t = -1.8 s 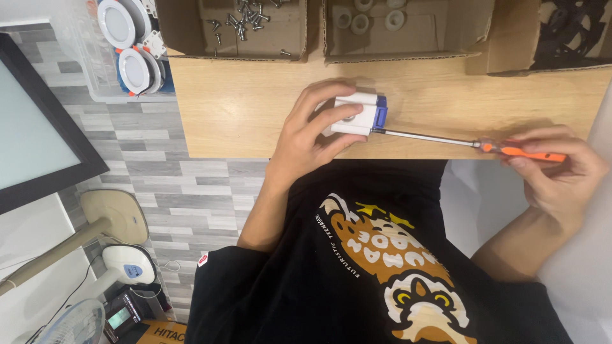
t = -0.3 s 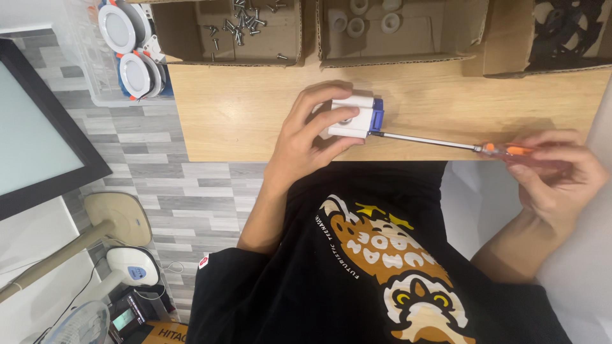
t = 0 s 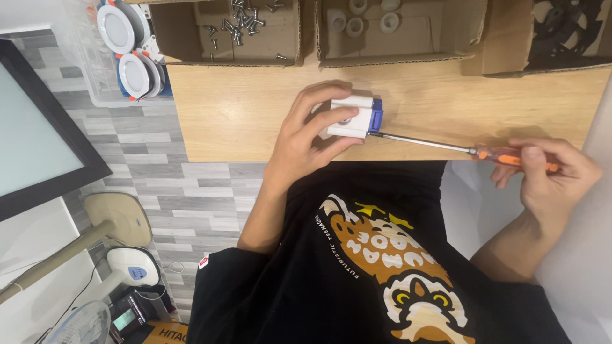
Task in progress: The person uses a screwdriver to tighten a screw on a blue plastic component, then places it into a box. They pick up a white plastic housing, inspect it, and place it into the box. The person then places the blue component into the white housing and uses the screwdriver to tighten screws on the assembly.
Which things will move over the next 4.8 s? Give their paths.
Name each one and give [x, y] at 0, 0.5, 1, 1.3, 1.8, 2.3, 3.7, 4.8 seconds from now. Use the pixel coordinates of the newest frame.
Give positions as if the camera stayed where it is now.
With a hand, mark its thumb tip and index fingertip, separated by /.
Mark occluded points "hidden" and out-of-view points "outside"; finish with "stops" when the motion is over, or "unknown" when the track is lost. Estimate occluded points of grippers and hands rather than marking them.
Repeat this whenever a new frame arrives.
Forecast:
orange-handled screwdriver: [477, 152] [480, 150] [481, 153] [476, 154] [486, 153] [487, 152] [490, 148] [517, 135]
left hand: [362, 140]/[355, 111] [360, 139]/[354, 112] [360, 139]/[354, 112] [360, 138]/[354, 111] [364, 138]/[354, 109] [368, 135]/[356, 106] [375, 126]/[359, 109] [352, 129]/[339, 115]
right hand: [527, 144]/[513, 143] [510, 173]/[535, 141] [514, 167]/[531, 158] [535, 142]/[516, 142] [519, 169]/[540, 168] [535, 155]/[533, 146] [522, 164]/[537, 164] [592, 151]/[581, 138]

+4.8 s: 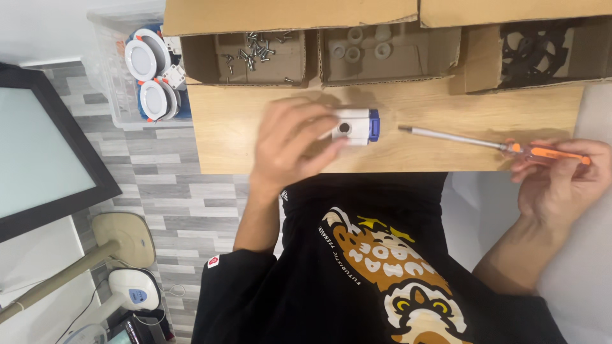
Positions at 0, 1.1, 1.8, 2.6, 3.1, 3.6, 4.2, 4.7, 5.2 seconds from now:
orange-handled screwdriver: [503, 147] [474, 151] [465, 157] [461, 161] [461, 161] [465, 159] [465, 159] stops
left hand: [349, 138]/[337, 125] [366, 144]/[364, 120] [372, 148]/[372, 123] stops
right hand: [570, 159]/[562, 149] [535, 158]/[535, 146] [509, 156]/[504, 152] [502, 159]/[507, 156] [516, 153]/[495, 159] [493, 177]/[516, 164] [488, 176]/[513, 161] [499, 166]/[508, 155] [505, 155]/[497, 151]

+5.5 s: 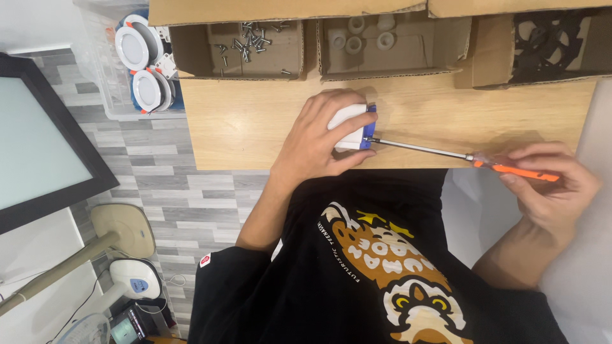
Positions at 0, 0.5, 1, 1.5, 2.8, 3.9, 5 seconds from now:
orange-handled screwdriver: [470, 158] [469, 158] [466, 156] [480, 160] [494, 151] [479, 154] [470, 159]
left hand: [376, 151]/[372, 116] [367, 142]/[371, 117] [363, 136]/[372, 116] [374, 135]/[371, 128] [373, 150]/[356, 99] [376, 148]/[371, 130] [375, 149]/[380, 130]
right hand: [500, 174]/[522, 161] [507, 163]/[509, 154] [521, 149]/[503, 146] [528, 173]/[532, 159] [553, 167]/[570, 152] [543, 163]/[547, 152] [537, 152]/[503, 149]

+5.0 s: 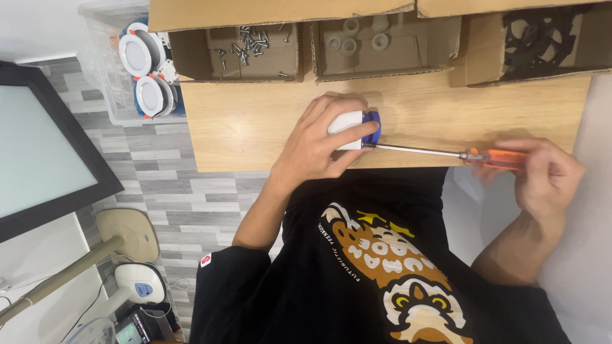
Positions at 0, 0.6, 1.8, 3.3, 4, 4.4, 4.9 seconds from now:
orange-handled screwdriver: [467, 156] [471, 153] [470, 156] [468, 154] [472, 147] [484, 153] [500, 151]
blue plastic cover: [371, 129] [372, 129] [374, 128] [375, 127] [374, 127] [371, 134] [371, 142]
small silver screw: [365, 145] [365, 145] [365, 144] [364, 144] [365, 136] [369, 136] [283, 90]
left hand: [370, 146]/[375, 127] [368, 146]/[376, 126] [367, 145]/[377, 126] [363, 141]/[378, 125] [365, 142]/[376, 126] [374, 142]/[374, 138] [281, 93]/[276, 95]
right hand: [533, 147]/[499, 145] [504, 170]/[520, 153] [498, 170]/[518, 163] [520, 145]/[506, 141] [515, 156]/[518, 149] [522, 173]/[535, 170] [538, 181]/[558, 176]

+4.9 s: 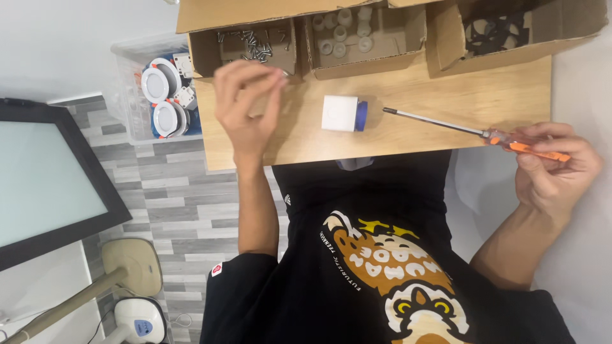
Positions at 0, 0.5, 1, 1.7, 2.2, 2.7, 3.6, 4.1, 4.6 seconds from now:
orange-handled screwdriver: [483, 134] [475, 132] [472, 138] [459, 138] [455, 137] [455, 136] [454, 136] [453, 131] [457, 135]
blue plastic cover: [361, 116] [361, 108] [363, 99] stops
left hand: [284, 78]/[279, 76] [338, 122]/[330, 107] [369, 126]/[356, 95] [363, 119]/[360, 107] [362, 118]/[366, 105] [362, 120]/[365, 106] [361, 121]/[364, 109] [363, 120]/[365, 108] [356, 122]/[363, 110]
right hand: [520, 156]/[538, 150] [524, 147]/[540, 133] [528, 138]/[536, 130] [510, 139]/[518, 129] [510, 132]/[499, 127] [484, 150]/[501, 136] [504, 119]/[494, 116] [518, 136]/[495, 116] [486, 143]/[504, 130]

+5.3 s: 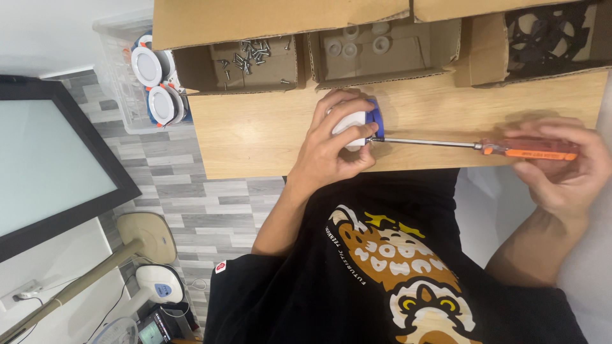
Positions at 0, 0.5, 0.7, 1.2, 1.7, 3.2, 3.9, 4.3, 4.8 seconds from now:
orange-handled screwdriver: [480, 146] [481, 146] [479, 148] [480, 144] [483, 148] [473, 116] [479, 114] stops
white plastic housing: [348, 129] [348, 129] [348, 129] [349, 129] [348, 129] [359, 134] [368, 136] [371, 122] [371, 122]
blue plastic cover: [376, 120] [376, 120] [376, 120] [377, 119] [375, 119] [375, 129] [366, 138] [382, 155] [390, 173]
small silver screw: [369, 140] [369, 139] [368, 139] [368, 138] [369, 136] hidden hidden hidden [410, 160]
left hand: [364, 138]/[373, 131] [366, 137]/[374, 131] [366, 137]/[374, 131] [367, 136]/[375, 131] [374, 135]/[374, 131] [381, 152]/[387, 107] [377, 158]/[384, 119] [389, 184]/[400, 146] [398, 202]/[405, 162]
right hand: [516, 166]/[544, 132] [511, 160]/[541, 144] [540, 137]/[522, 132] [524, 162]/[531, 130] [523, 159]/[532, 156] [495, 126]/[504, 125] [408, 153]/[417, 138] [406, 150]/[400, 122] [410, 154]/[410, 150]

